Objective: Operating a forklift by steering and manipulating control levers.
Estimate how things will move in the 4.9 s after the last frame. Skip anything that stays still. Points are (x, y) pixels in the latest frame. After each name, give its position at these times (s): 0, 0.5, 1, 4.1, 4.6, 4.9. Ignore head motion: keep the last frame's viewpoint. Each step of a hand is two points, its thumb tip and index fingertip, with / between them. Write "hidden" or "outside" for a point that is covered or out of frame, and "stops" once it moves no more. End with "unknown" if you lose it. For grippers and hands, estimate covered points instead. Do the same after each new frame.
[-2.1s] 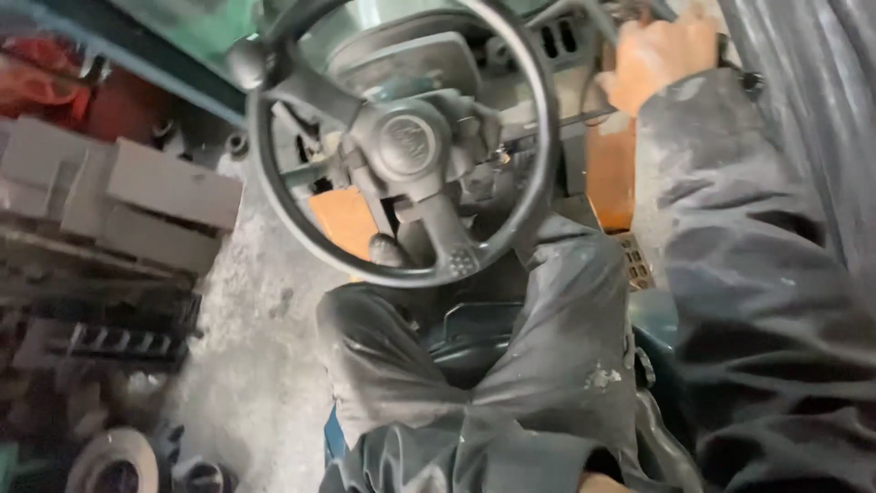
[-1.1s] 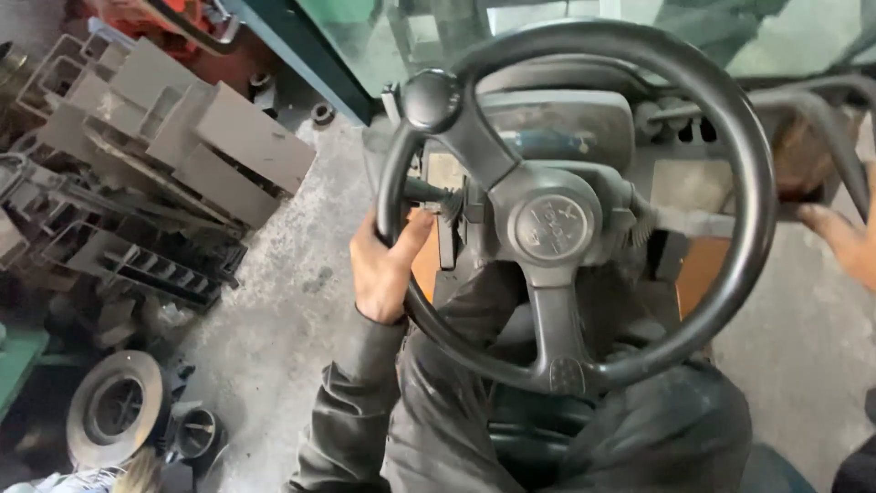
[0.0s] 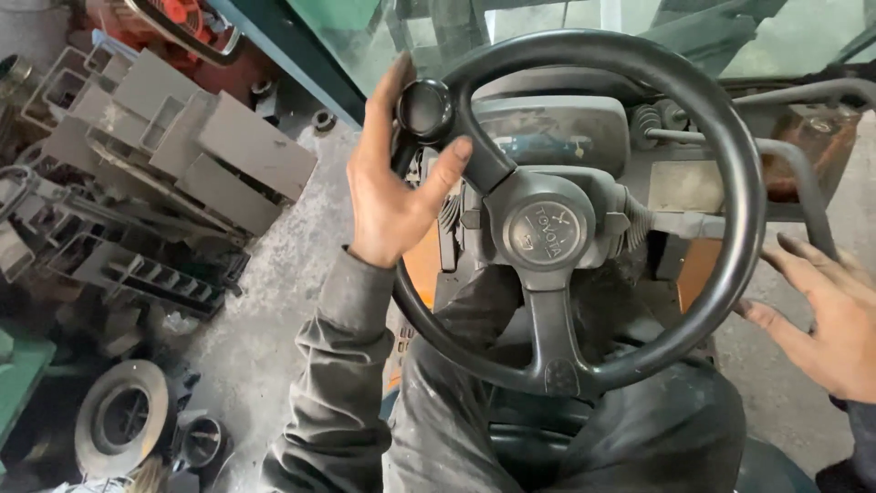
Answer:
black steering wheel with spinner knob: (550, 227) (562, 222) (558, 228) (567, 208) (551, 225) (556, 229)
bent control lever with slim black grip: (805, 185) (805, 185) (805, 185) (805, 185) (805, 185) (855, 188)
left hand: (465, 144)/(397, 63) (469, 119)/(434, 67) (460, 124)/(426, 75) (559, 42)/(539, 48) (556, 399)/(544, 385) (559, 412)/(545, 397)

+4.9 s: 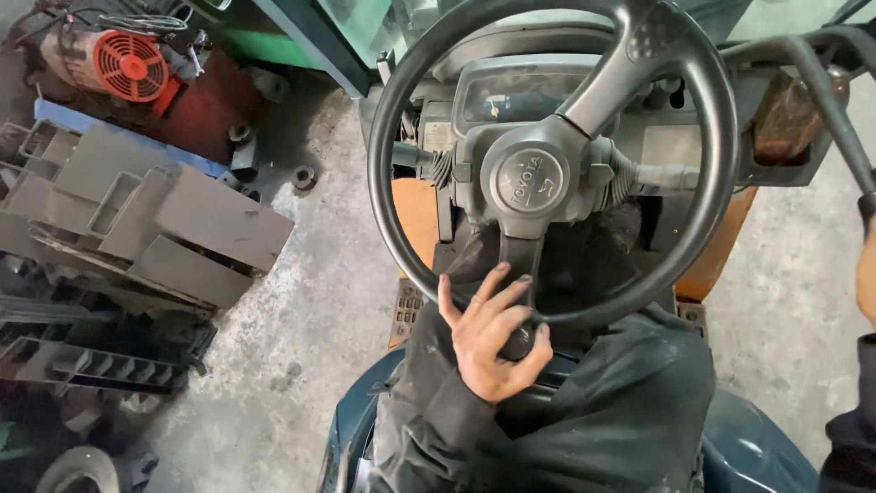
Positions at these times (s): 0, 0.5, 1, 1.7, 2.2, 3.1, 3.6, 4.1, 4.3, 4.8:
black steering wheel with spinner knob: (534, 175) (542, 174) (544, 168) (548, 171) (551, 174) (550, 176) (551, 182) (551, 182) (542, 184) (565, 183)
bent control lever with slim black grip: (830, 109) (849, 129) (833, 92) (832, 89) (836, 90) (827, 82) (819, 77) (825, 85) (821, 85) (830, 84)
bent control lever with bulky black handle: (860, 44) (860, 44) (860, 44) outside outside outside (848, 16) outside outside outside
left hand: (541, 332)/(528, 317) (809, 125)/(787, 91) (402, 115)/(383, 105) (411, 112)/(394, 101) (426, 140)/(383, 108) (419, 164)/(373, 136) (420, 173)/(371, 140) (419, 175)/(373, 143) (409, 182)/(363, 144) (431, 165)/(379, 131)

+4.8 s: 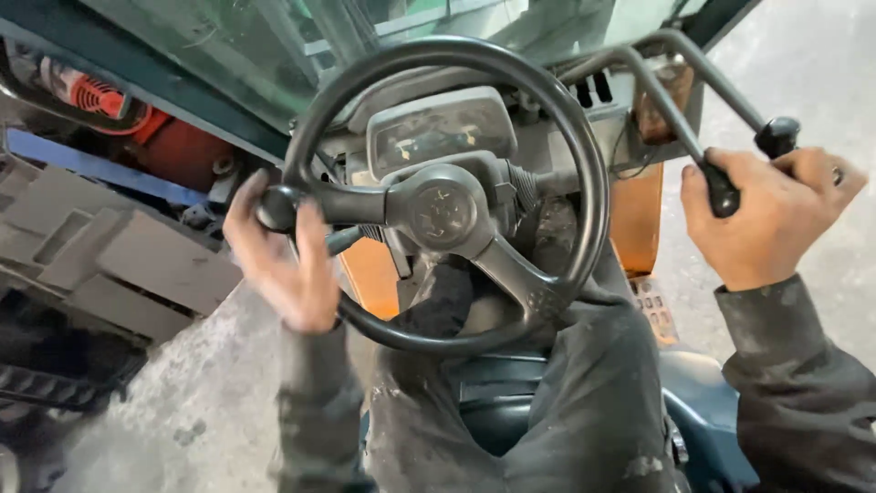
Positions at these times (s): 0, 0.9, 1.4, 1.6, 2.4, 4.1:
bent control lever with slim black grip: (667, 110) (662, 110) (688, 131) (678, 116) (667, 121) (652, 171)
bent control lever with bulky black handle: (723, 86) (713, 90) (745, 110) (732, 92) (705, 88) (705, 88)
left hand: (307, 204)/(259, 176) (298, 131)/(273, 90) (409, 362)/(410, 315) (354, 93)/(344, 54) (329, 283)/(305, 272) (321, 106)/(312, 90)
right hand: (708, 187)/(718, 177) (700, 187)/(709, 173) (711, 198)/(724, 188) (702, 190)/(714, 177) (712, 209)/(719, 194) (682, 266)/(695, 244)

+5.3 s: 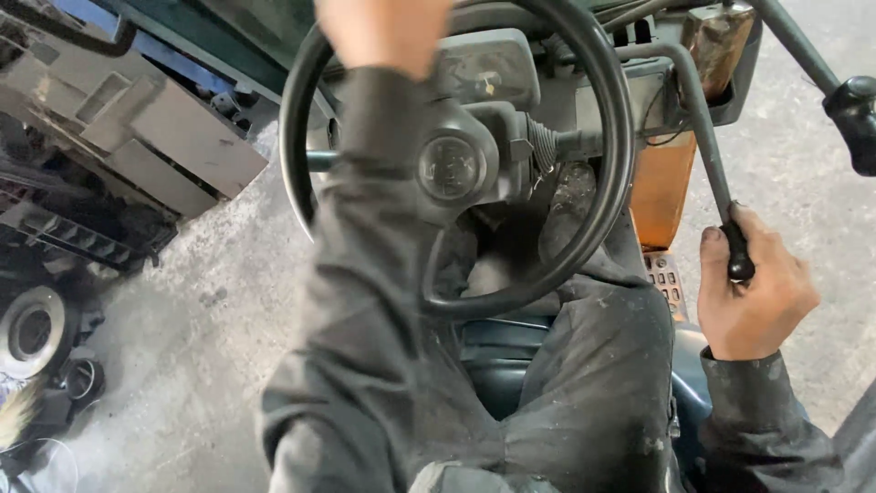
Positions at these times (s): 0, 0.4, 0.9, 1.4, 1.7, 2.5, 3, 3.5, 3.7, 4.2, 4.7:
black steering wheel with spinner knob: (449, 166) (443, 174) (449, 186) (447, 188) (448, 189) (452, 189) (452, 189) (463, 167) (455, 174) (455, 172) (467, 180)
bent control lever with slim black grip: (705, 137) (702, 129) (704, 99) (708, 82) (711, 77) (710, 83) (714, 84) (712, 82) (706, 84) (713, 110) (709, 100)
direction selector stalk with rubber boot: (320, 160) (320, 160) (320, 160) (320, 160) (320, 160) (328, 209) (328, 212) (328, 212) (328, 212) (328, 212) (339, 180)
left hand: outside/(385, 4) (301, 199)/(301, 170) (379, 298)/(385, 276) (374, 299)/(382, 279) (372, 301)/(379, 281) (313, 209)/(310, 224) (325, 298)/(288, 262) (567, 5)/(544, 8) (574, 296)/(591, 263) (606, 128)/(629, 77) (330, 208)/(319, 174)
right hand: (712, 237)/(735, 220) (718, 230)/(735, 214) (732, 191)/(746, 180) (741, 165)/(750, 159) (747, 164)/(754, 158) (743, 157)/(751, 154) (748, 160)/(755, 155) (732, 156)/(745, 153) (726, 161)/(743, 155) (729, 167)/(739, 163) (735, 170)/(748, 161)

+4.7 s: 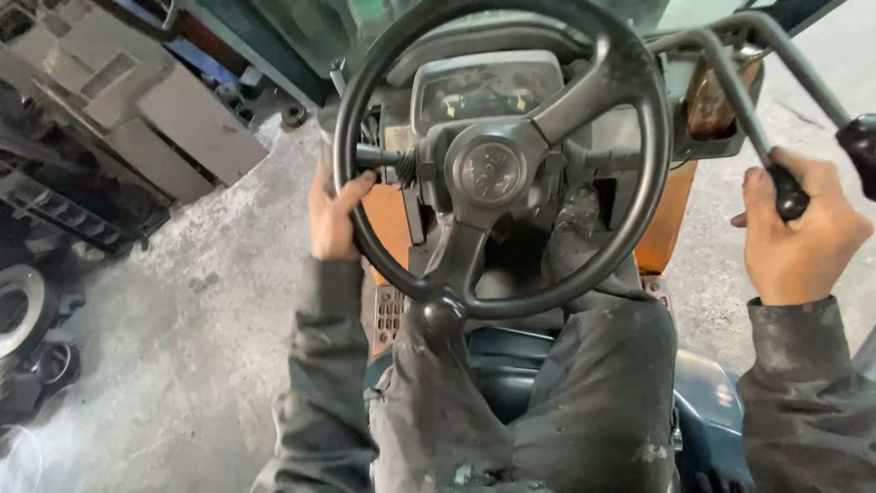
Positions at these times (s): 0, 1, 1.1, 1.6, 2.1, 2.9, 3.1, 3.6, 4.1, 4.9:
black steering wheel with spinner knob: (493, 170) (477, 146) (484, 134) (488, 162) (484, 168) (481, 157) (484, 159) (478, 172) (484, 165) (493, 148)
bent control lever with slim black grip: (740, 103) (751, 91) (755, 86) (771, 97) (768, 101) (748, 69) (750, 72) (749, 74) (734, 73) (736, 126)
left hand: (364, 183)/(353, 151) outside (358, 70)/(358, 60) outside (713, 124)/(741, 87) (354, 193)/(359, 166) (346, 141)/(349, 116) (704, 161)/(731, 130) (403, 253)/(416, 228) outside
right hand: (760, 169)/(773, 163) (752, 188)/(772, 171) (759, 179)/(774, 168) (767, 174)/(790, 158) (776, 176)/(785, 166) (774, 138)/(776, 140) (770, 136)/(775, 142) (776, 140)/(777, 144) (764, 145)/(770, 142) (747, 210)/(755, 202)

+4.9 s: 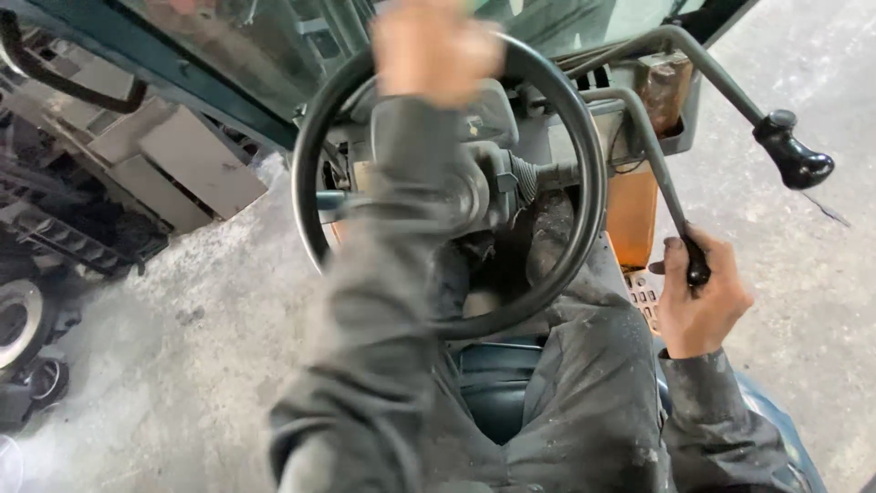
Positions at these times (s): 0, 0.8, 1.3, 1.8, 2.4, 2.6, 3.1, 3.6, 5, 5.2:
black steering wheel with spinner knob: (449, 190) (438, 202) (438, 200) (434, 202) (434, 202) (436, 195) (433, 203) stops
bent control lever with slim black grip: (658, 167) (655, 172) (655, 169) (657, 153) (658, 126) (656, 123) (650, 135) (649, 129) (657, 111) (673, 107)
bent control lever with bulky black handle: (725, 85) (725, 85) (725, 85) (725, 85) (725, 85) (725, 85) (725, 85) (725, 85) (704, 84) (715, 88)
left hand: (485, 34)/(478, 35) (411, 319)/(418, 301) (630, 221)/(636, 188) (291, 162)/(293, 135) (626, 165)/(636, 137) (440, 17)/(432, 30) (330, 272)/(333, 243) (346, 289)/(350, 264) (309, 235)/(270, 215) (411, 78)/(393, 44)
right hand: (676, 244)/(684, 236) (667, 251)/(683, 235) (675, 243)/(684, 235) (682, 235)/(688, 226) (686, 188)/(690, 191) (680, 195)/(687, 192) (675, 200)/(686, 195) (678, 195)/(685, 197) (695, 181)/(706, 180) (715, 193)/(724, 174)

